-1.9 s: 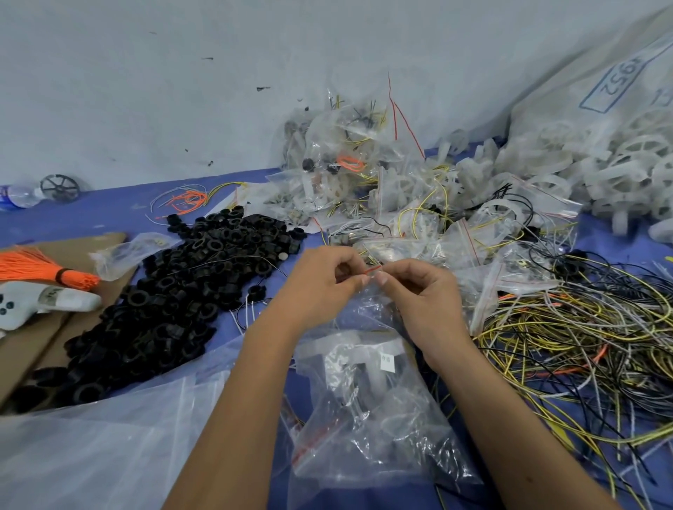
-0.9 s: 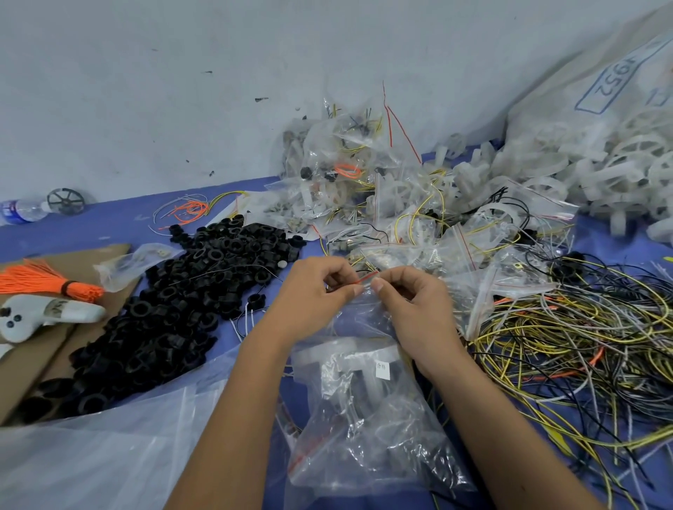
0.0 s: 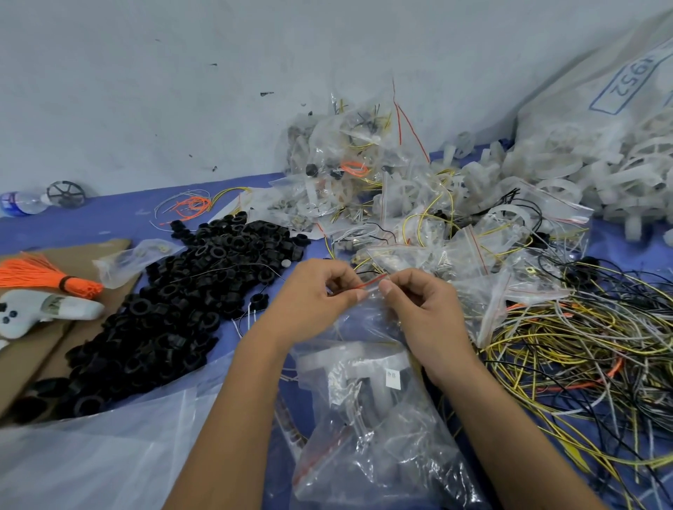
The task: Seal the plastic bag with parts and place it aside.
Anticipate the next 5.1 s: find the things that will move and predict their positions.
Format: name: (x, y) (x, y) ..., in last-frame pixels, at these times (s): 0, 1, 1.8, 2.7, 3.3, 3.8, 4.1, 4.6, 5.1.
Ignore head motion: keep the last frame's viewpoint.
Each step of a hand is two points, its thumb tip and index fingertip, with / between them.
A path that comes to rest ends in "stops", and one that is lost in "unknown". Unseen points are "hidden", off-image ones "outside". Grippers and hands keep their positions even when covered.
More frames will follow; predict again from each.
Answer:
left hand: (363, 292)/(359, 297) (363, 300)/(355, 303) (354, 296)/(351, 300) (364, 299)/(358, 302) (331, 298)/(331, 300) (303, 291)/(301, 295) (296, 295)/(296, 299) (307, 294)/(306, 298) (329, 300)/(327, 302)
right hand: (382, 282)/(378, 290) (376, 286)/(376, 296) (381, 283)/(381, 288) (369, 296)/(367, 295) (371, 293)/(371, 292) stops

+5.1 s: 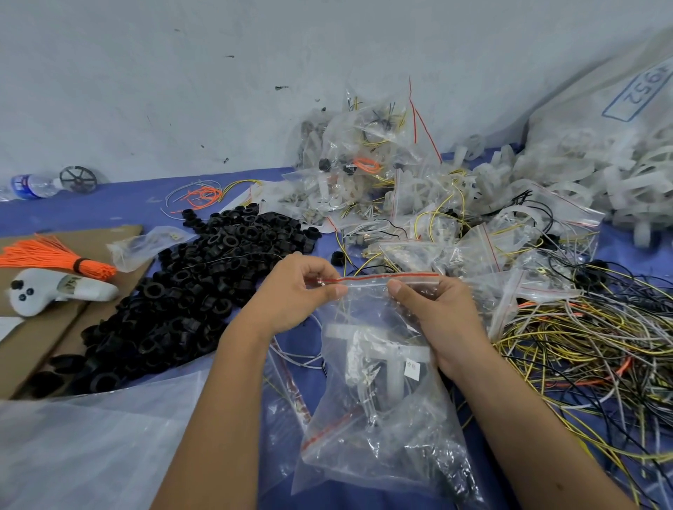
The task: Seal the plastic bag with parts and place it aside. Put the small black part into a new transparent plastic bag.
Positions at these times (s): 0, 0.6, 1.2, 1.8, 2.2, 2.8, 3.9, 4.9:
clear zip bag filled with parts: (381, 394) (381, 395) (380, 397) (374, 406) (368, 398) (359, 201) (373, 128) (373, 128)
new transparent zip bag: hidden hidden hidden hidden hidden hidden (146, 452) (185, 421)
stack of empty clear zip bags: (116, 444) (116, 444) (116, 444) (116, 444) (116, 444) (116, 444) (116, 444) (81, 488)
left hand: (342, 291)/(340, 292) (356, 291)/(353, 287) (372, 286)/(366, 290) (389, 290)/(388, 286) (371, 262)/(359, 268) (310, 168)/(334, 206) (235, 255)/(252, 267) (248, 236)/(273, 252)
right hand: (389, 286)/(387, 286) (387, 285)/(384, 285) (385, 281)/(379, 287) (365, 307)/(357, 311) (347, 362)/(346, 315) (359, 192)/(377, 190) (246, 345)/(283, 347) (284, 311)/(313, 328)

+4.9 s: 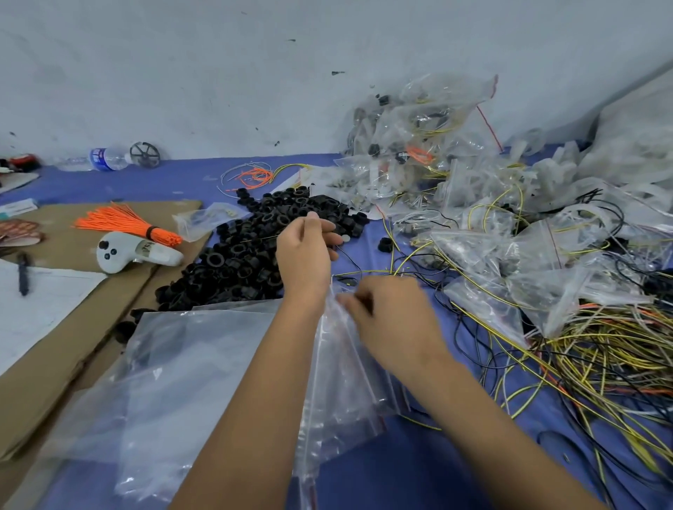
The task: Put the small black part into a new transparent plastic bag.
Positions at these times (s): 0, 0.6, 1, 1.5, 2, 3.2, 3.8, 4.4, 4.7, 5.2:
new transparent zip bag: (247, 379) (269, 369) (325, 340) (316, 328) (316, 328) (323, 324) (323, 325) (343, 317) (340, 321) (323, 314)
stack of empty clear zip bags: (168, 421) (170, 419) (208, 394) stops
left hand: (309, 217)/(331, 234) (316, 199)/(337, 219) (352, 252)/(353, 275) (416, 251)/(394, 277) (386, 281)/(386, 284) (382, 268)/(377, 272) (373, 261)/(371, 266) (324, 267)/(328, 268) (318, 269)/(321, 273) (423, 277)/(394, 286)
right hand: (340, 290)/(365, 309) (327, 302)/(330, 312) (404, 297)/(420, 282) (396, 300)/(419, 294) (403, 300)/(408, 287) (402, 296)/(392, 288) (392, 308)/(396, 307) (419, 277)/(403, 259) (430, 264)/(429, 236) (406, 257)/(405, 224)

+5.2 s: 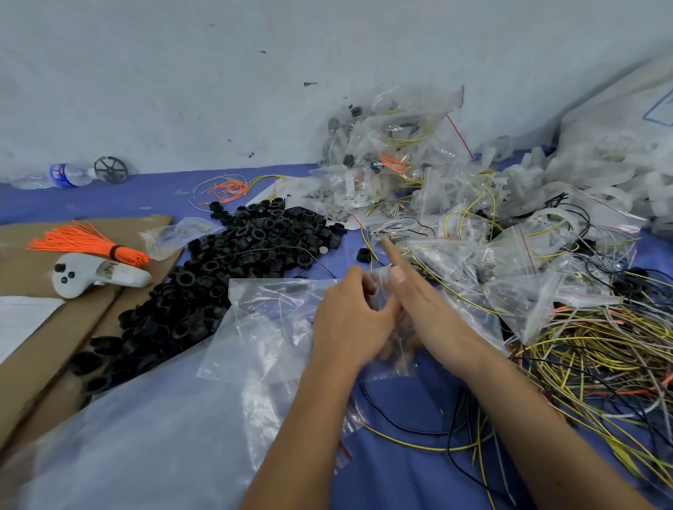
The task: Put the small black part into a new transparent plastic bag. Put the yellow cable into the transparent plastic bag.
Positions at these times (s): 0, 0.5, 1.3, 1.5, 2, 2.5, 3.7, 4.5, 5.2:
new transparent zip bag: (300, 331) (292, 334) (297, 308) (289, 292) (280, 285) (278, 292) (298, 335) (324, 335) (315, 343)
small black ring part: (364, 254) (360, 253) hidden hidden hidden (311, 325) hidden hidden hidden
small clear packet of metal parts: (440, 257) (440, 257) (440, 257) (440, 257) (440, 257) (440, 257) (440, 257) (436, 262) (493, 223)
left hand: (400, 287)/(372, 297) (396, 297)/(365, 291) (368, 269)/(363, 288) (380, 271)/(373, 288) (382, 271)/(374, 292) (374, 254)/(370, 277) (396, 254)/(381, 283) (437, 313)/(419, 323) (415, 301)/(400, 316)
right hand: (382, 268)/(380, 234) (373, 264)/(351, 253) (373, 306)/(370, 299) (379, 296)/(381, 310) (363, 307)/(361, 310) (366, 264)/(343, 272) (365, 344)/(354, 338) (446, 291)/(448, 269) (500, 225)/(510, 239)

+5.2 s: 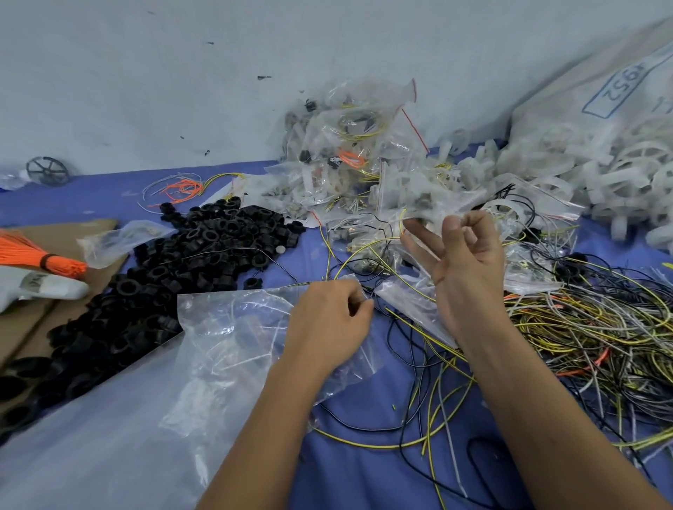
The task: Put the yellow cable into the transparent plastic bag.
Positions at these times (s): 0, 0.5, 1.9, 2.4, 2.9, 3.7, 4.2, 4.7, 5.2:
new transparent zip bag: (268, 347) (255, 355) (236, 319) (274, 303) (288, 322) (281, 321) (270, 330) (277, 326) (281, 325)
small clear packet of metal parts: (436, 216) (350, 259) (343, 291) (289, 324) (261, 344) (255, 341) stops
coiled white cable: (355, 226) (355, 226) (355, 226) (355, 226) (355, 226) (352, 224) (387, 225) (408, 259) (379, 258)
left hand: (370, 297)/(354, 313) (321, 275)/(325, 286) (317, 265)/(311, 282) (373, 274)/(375, 284) (390, 277)/(387, 288) (299, 271)/(308, 286) (359, 280)/(347, 281) (336, 284)/(336, 295) (355, 264)/(351, 256)
right hand: (445, 217)/(455, 231) (364, 270)/(352, 254) (344, 290)/(333, 296) (343, 305)/(324, 299) (363, 292)/(345, 310) (369, 249)/(360, 235) (400, 220)/(397, 215) (414, 248)/(411, 257) (407, 254)/(394, 262)

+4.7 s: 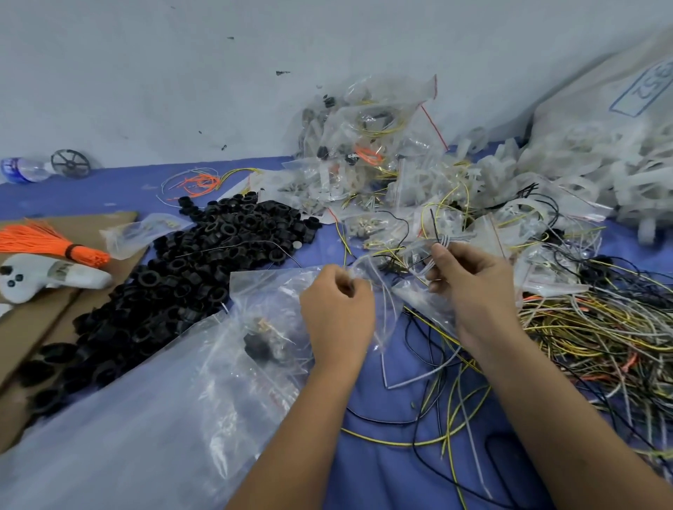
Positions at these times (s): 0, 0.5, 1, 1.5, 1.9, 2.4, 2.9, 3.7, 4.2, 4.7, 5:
new transparent zip bag: (297, 321) (301, 320) (301, 320) (301, 320) (301, 320) (297, 321) (319, 311) (315, 311) (307, 317) (319, 311) (319, 311)
coiled white cable: (429, 258) (400, 255) (379, 259) (360, 251) (401, 260) (377, 282) (355, 296) (318, 318) (306, 320) stops
left hand: (355, 281)/(355, 292) (376, 261)/(371, 253) (363, 259)/(371, 272) (347, 256)/(354, 267) (399, 275)/(381, 273) (357, 265)/(359, 276) (414, 282)/(411, 280) (397, 271)/(395, 276) (393, 267)/(392, 276) (491, 246)/(483, 236) (509, 262)/(500, 211)
right hand: (435, 247)/(433, 255) (428, 253)/(415, 260) (383, 289)/(381, 285) (435, 272)/(436, 274) (426, 249)/(420, 262) (386, 287)/(387, 295) (394, 299)/(389, 317) (406, 246)/(356, 272) (392, 254)/(369, 280) (507, 209)/(495, 222) (506, 223)/(499, 228)

